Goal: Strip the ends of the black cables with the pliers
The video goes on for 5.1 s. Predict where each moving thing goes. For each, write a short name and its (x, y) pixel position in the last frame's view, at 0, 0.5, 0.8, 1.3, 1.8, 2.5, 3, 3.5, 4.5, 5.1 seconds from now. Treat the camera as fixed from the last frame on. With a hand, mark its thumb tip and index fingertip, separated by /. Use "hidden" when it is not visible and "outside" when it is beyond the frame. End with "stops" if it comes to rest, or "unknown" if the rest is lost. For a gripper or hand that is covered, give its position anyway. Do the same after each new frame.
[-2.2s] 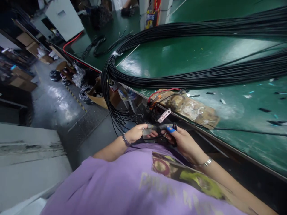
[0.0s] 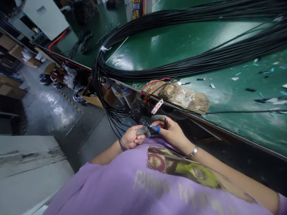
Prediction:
left hand: (147, 130)/(141, 130) (146, 125)/(143, 128) (145, 123)/(141, 127) (152, 129)/(146, 131) (147, 124)/(143, 129) (150, 125)/(145, 129) (152, 126)/(146, 131) (150, 128)/(147, 132) (150, 129)/(146, 133) (153, 136)/(148, 137)
right hand: (152, 127)/(154, 120) (152, 130)/(155, 123) (153, 125)/(156, 128) (149, 126)/(153, 128) (154, 128)/(153, 130) (157, 129)/(153, 132) (150, 125)/(151, 125) (150, 127)/(154, 128) (152, 130)/(152, 128) (151, 124)/(155, 130)

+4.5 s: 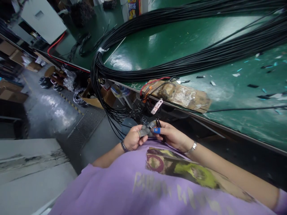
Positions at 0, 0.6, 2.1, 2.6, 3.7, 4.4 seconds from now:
left hand: (150, 130)/(147, 133) (154, 136)/(149, 138) (146, 139)/(143, 141) (147, 139)/(142, 142) (146, 136)/(144, 137) (146, 134)/(145, 135)
right hand: (152, 131)/(153, 129) (151, 124)/(156, 130) (161, 137)/(161, 138) (159, 139)/(160, 138) (153, 127)/(158, 134) (147, 135)/(153, 134)

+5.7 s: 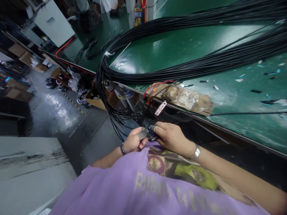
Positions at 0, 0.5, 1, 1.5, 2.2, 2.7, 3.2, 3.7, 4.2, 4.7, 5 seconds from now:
black cable ends: (150, 131) (146, 131) (149, 141) (151, 118) (153, 116) (154, 122) (149, 129) (152, 140) (151, 117) (153, 118) (153, 127)
left hand: (150, 130)/(145, 135) (145, 132)/(142, 132) (149, 143)/(145, 146) (153, 123)/(148, 122) (156, 120)/(151, 122) (155, 127)/(150, 126) (148, 128)/(148, 131) (153, 146)/(148, 146) (153, 119)/(151, 119) (155, 122)/(150, 122) (153, 130)/(147, 133)
right hand: (157, 133)/(155, 135) (149, 135)/(147, 129) (149, 141)/(154, 143) (161, 103)/(161, 113) (160, 103)/(161, 112) (168, 105)/(162, 118) (150, 130)/(151, 126) (154, 134)/(158, 136) (161, 103)/(160, 114) (164, 102)/(159, 115) (161, 118)/(163, 127)

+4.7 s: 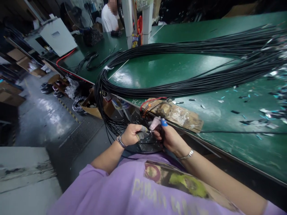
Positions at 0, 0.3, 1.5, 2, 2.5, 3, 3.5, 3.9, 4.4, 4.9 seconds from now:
black cable ends: (149, 132) (149, 142) (153, 141) (153, 140) (152, 141) (151, 144) (152, 146) (153, 147) (153, 147) (153, 150)
left hand: (151, 137)/(147, 136) (150, 145)/(143, 147) (146, 143)/(149, 140) (147, 143)/(149, 141) (149, 141)/(147, 145) (149, 145)/(142, 144) (155, 151)/(149, 151) (154, 154)/(149, 152) (155, 156)/(151, 153) (155, 152)/(149, 154)
right hand: (160, 118)/(155, 129) (157, 133)/(159, 142) (158, 147)/(153, 150) (156, 146)/(153, 149) (156, 146)/(150, 147) (156, 149)/(154, 154) (156, 148)/(158, 146) (155, 147)/(161, 149) (157, 147)/(158, 149) (155, 152)/(159, 156)

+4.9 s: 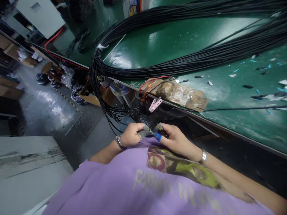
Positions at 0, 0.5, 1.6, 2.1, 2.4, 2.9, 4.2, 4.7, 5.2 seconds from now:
black cable ends: (151, 132) (150, 130) (147, 128) (150, 132) (152, 131) (150, 132) (151, 127) (149, 125) (151, 127)
left hand: (154, 134)/(147, 136) (153, 137)/(147, 136) (144, 129)/(141, 132) (152, 132)/(145, 136) (156, 138)/(147, 138) (150, 131)/(145, 135) (145, 128)/(145, 126) (139, 128)/(143, 125) (140, 130)/(142, 131)
right hand: (154, 134)/(157, 137) (151, 131)/(154, 132) (158, 123)/(161, 129) (155, 137)/(158, 140) (155, 124)/(159, 129) (158, 120)/(162, 123) (157, 128)/(157, 130) (163, 133)/(156, 130) (164, 136)/(159, 134)

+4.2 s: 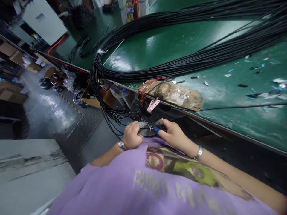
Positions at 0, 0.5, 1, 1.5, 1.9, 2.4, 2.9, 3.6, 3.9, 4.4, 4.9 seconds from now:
black cable ends: (150, 127) (149, 126) (151, 128) (152, 128) (158, 133) (157, 130) (155, 129) (153, 131) stops
left hand: (144, 129)/(144, 126) (139, 128)/(143, 126) (140, 131)/(142, 131) (141, 131)/(143, 130) (150, 136)/(154, 134) (151, 132)/(151, 129) (152, 129)/(147, 135) (154, 137)/(148, 135) (150, 135)/(147, 132) stops
right hand: (157, 128)/(156, 130) (162, 133)/(156, 130) (164, 136)/(159, 135) (164, 133)/(160, 136) (168, 137)/(165, 139) (164, 133)/(163, 137) (159, 123)/(160, 127) (152, 130)/(157, 131) (154, 126)/(156, 129) (158, 124)/(156, 127) (155, 130)/(154, 129)

